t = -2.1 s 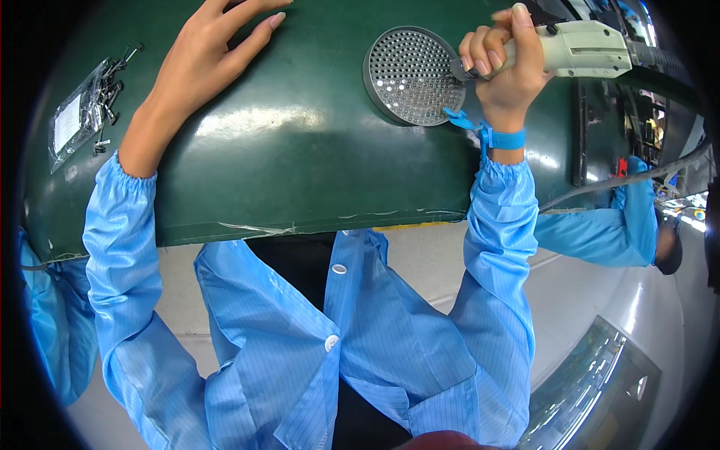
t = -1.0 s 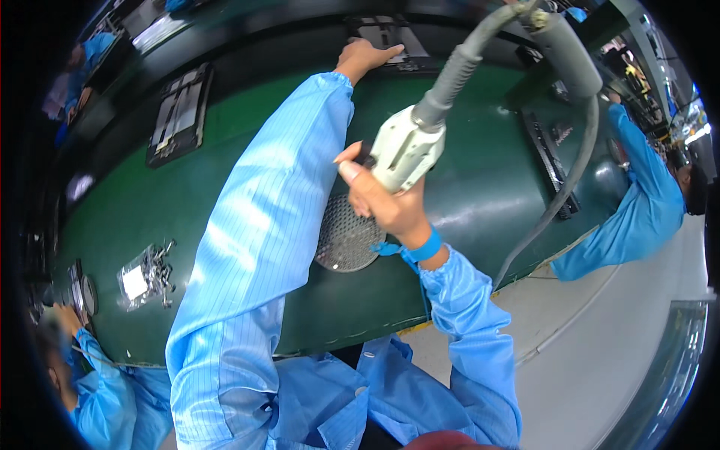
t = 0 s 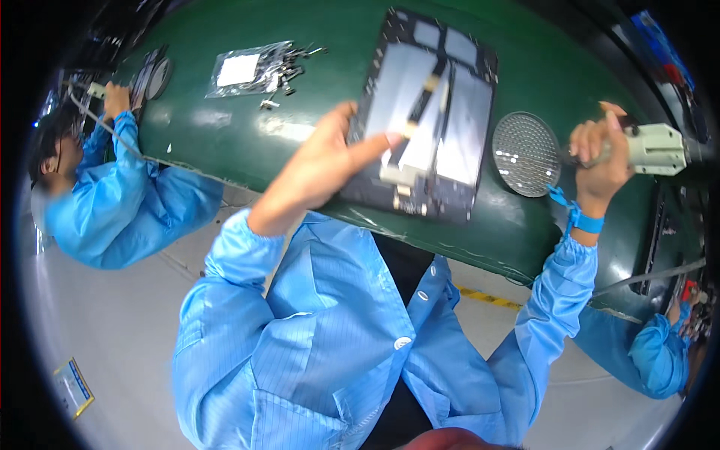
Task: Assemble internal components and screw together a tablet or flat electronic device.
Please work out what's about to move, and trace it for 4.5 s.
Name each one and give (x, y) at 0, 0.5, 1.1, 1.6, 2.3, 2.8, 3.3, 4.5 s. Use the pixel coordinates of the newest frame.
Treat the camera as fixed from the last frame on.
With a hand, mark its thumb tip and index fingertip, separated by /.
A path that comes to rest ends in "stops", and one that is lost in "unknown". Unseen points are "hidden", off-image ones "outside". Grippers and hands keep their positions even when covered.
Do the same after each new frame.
pale green electric screwdriver: (641, 150) (647, 155) (651, 158) (652, 160) (645, 144) outside outside (478, 27)
open tablet chassis: (425, 116) (422, 146) (422, 146) (422, 146) (438, 173) (456, 178) (451, 183) (444, 186)
small black flex component: (269, 105) (265, 101) (362, 52) (395, 45) (412, 71) (425, 72) (422, 74) hidden
left hand: (405, 131)/(386, 114) (274, 101)/(260, 98) (350, 60)/(350, 49) (394, 45)/(394, 45) (411, 69)/(413, 68) (430, 69)/(438, 67) (429, 67)/(430, 71) (426, 66)/(425, 76)
right hand: (615, 117)/(603, 102) (621, 123)/(606, 105) (621, 126)/(608, 108) (616, 126)/(603, 105) (613, 111)/(595, 97) outside outside outside

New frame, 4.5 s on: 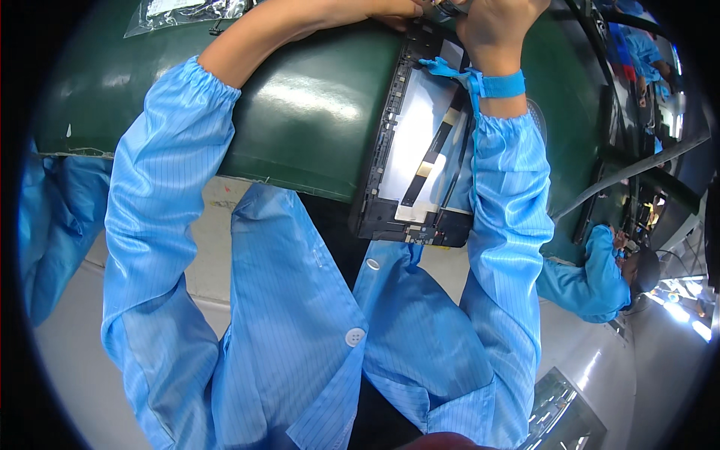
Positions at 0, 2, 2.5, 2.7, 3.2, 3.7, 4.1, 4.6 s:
pale green electric screwdriver: (529, 3) (628, 152) (619, 164) (617, 162) stops
left hand: (425, 11)/(414, 21) outside (452, 37)/(466, 19) (452, 43)/(458, 26) (445, 43)/(442, 26) (443, 42)/(450, 26) (449, 45)/(453, 28) (450, 46)/(444, 29)
right hand: outside (614, 120)/(605, 106) (603, 135)/(591, 121) (603, 134)/(590, 118) (603, 131)/(589, 114) (604, 128)/(590, 117) (607, 129)/(593, 123) (609, 137)/(600, 124)

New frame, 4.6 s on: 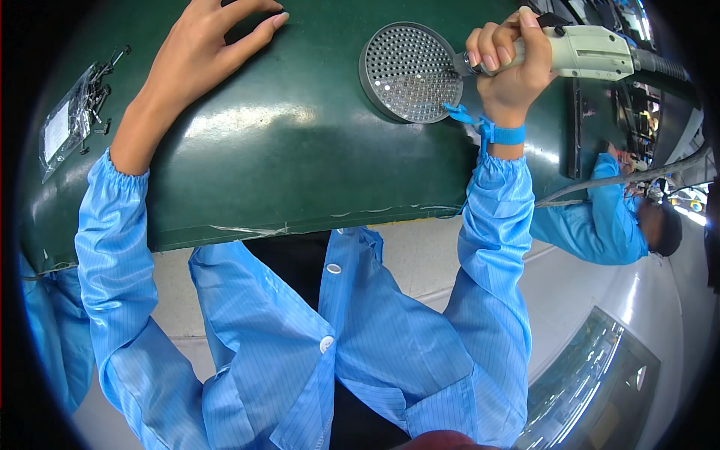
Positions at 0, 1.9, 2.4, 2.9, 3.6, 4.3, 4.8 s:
pale green electric screwdriver: (574, 53) (575, 49) (572, 45) (575, 44) (532, 28) (556, 34) (565, 36)
open tablet chassis: hidden hidden hidden hidden outside outside (246, 96)
right hand: (549, 29)/(526, 16) (554, 31)/(538, 18) (556, 30)/(537, 23) (556, 22)/outside (476, 2)/outside outside (519, 4)/outside

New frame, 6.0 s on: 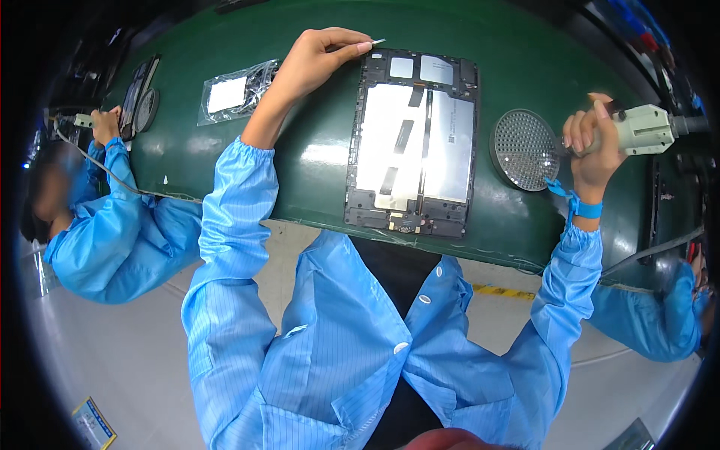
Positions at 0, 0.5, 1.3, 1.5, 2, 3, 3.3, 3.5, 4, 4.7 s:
pale green electric screwdriver: (633, 132) (635, 132) outside outside outside outside outside (447, 8) (402, 47) (618, 77)
open tablet chassis: (413, 142) (413, 142) (436, 180) (426, 182) (427, 187) (422, 188) (418, 186) (425, 184) (424, 183) outside
small black flex component: (377, 42) (379, 52) (392, 82) (389, 81) (397, 80) hidden hidden hidden hidden hidden
left hand: (368, 48)/(370, 41) (375, 54)/(381, 44) (392, 79)/(398, 73) (393, 79)/(400, 74) (395, 75)/(401, 73) (397, 76)/(398, 77) (393, 77)/(395, 76) (398, 74)/(401, 73) (403, 274)/(408, 217) (400, 8)/outside
right hand: (599, 106)/(590, 92) (602, 108)/(591, 95) outside outside outside outside/(405, 22) outside/(366, 7) outside outside (576, 57)/(565, 43)

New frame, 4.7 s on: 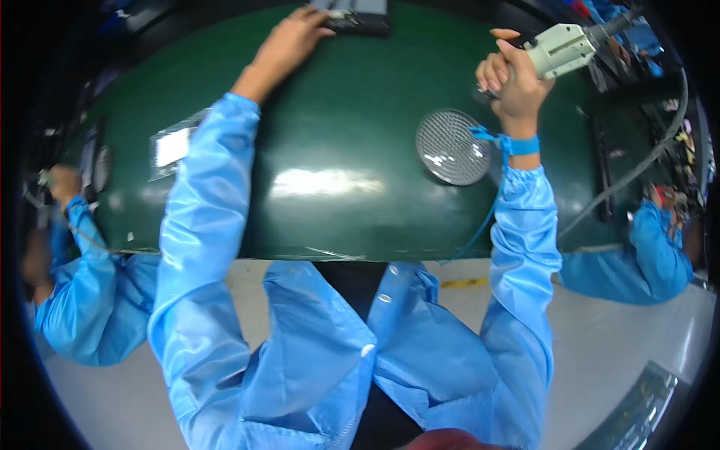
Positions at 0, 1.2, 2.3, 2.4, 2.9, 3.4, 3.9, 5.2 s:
pale green electric screwdriver: (551, 54) (562, 109) (574, 98) (580, 98) (550, 69) (417, 9) (508, 50) hidden
open tablet chassis: (354, 9) hidden hidden hidden (268, 2) stops
left hand: (332, 29)/(330, 13) (342, 109)/(344, 98) (345, 103)/(344, 95) (346, 103)/(344, 96) (347, 109)/(344, 104) (348, 109)/(344, 103) (300, 37)/(336, 97) unknown
right hand: (508, 45)/(495, 33) (531, 92)/(512, 89) (555, 89)/(525, 65) (552, 83)/(530, 66) (510, 59)/(509, 56) (389, 28)/(380, 14) (463, 46)/(459, 37) unknown

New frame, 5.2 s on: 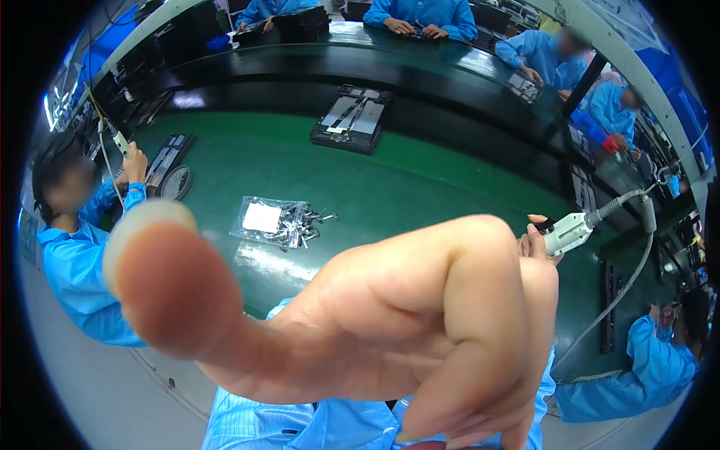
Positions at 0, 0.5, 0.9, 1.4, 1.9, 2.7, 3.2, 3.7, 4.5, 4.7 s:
pale green electric screwdriver: hidden (564, 230) (566, 229) (568, 229) (570, 229) (574, 233) (562, 230) (551, 239) (577, 236) (574, 237)
open tablet chassis: (579, 187) (579, 187) (579, 187) (579, 187) (579, 187) (579, 187) (579, 187) (549, 177) (431, 291) (426, 298)
left hand: (264, 247)/(409, 374) (365, 282)/(475, 366) (408, 294)/(493, 352) (451, 308)/(506, 344) (483, 306)/(518, 329) (506, 300)/(518, 311) (536, 163)/(522, 167) (544, 207)/(528, 191) (409, 305)/(396, 299) (389, 283)/(365, 281)

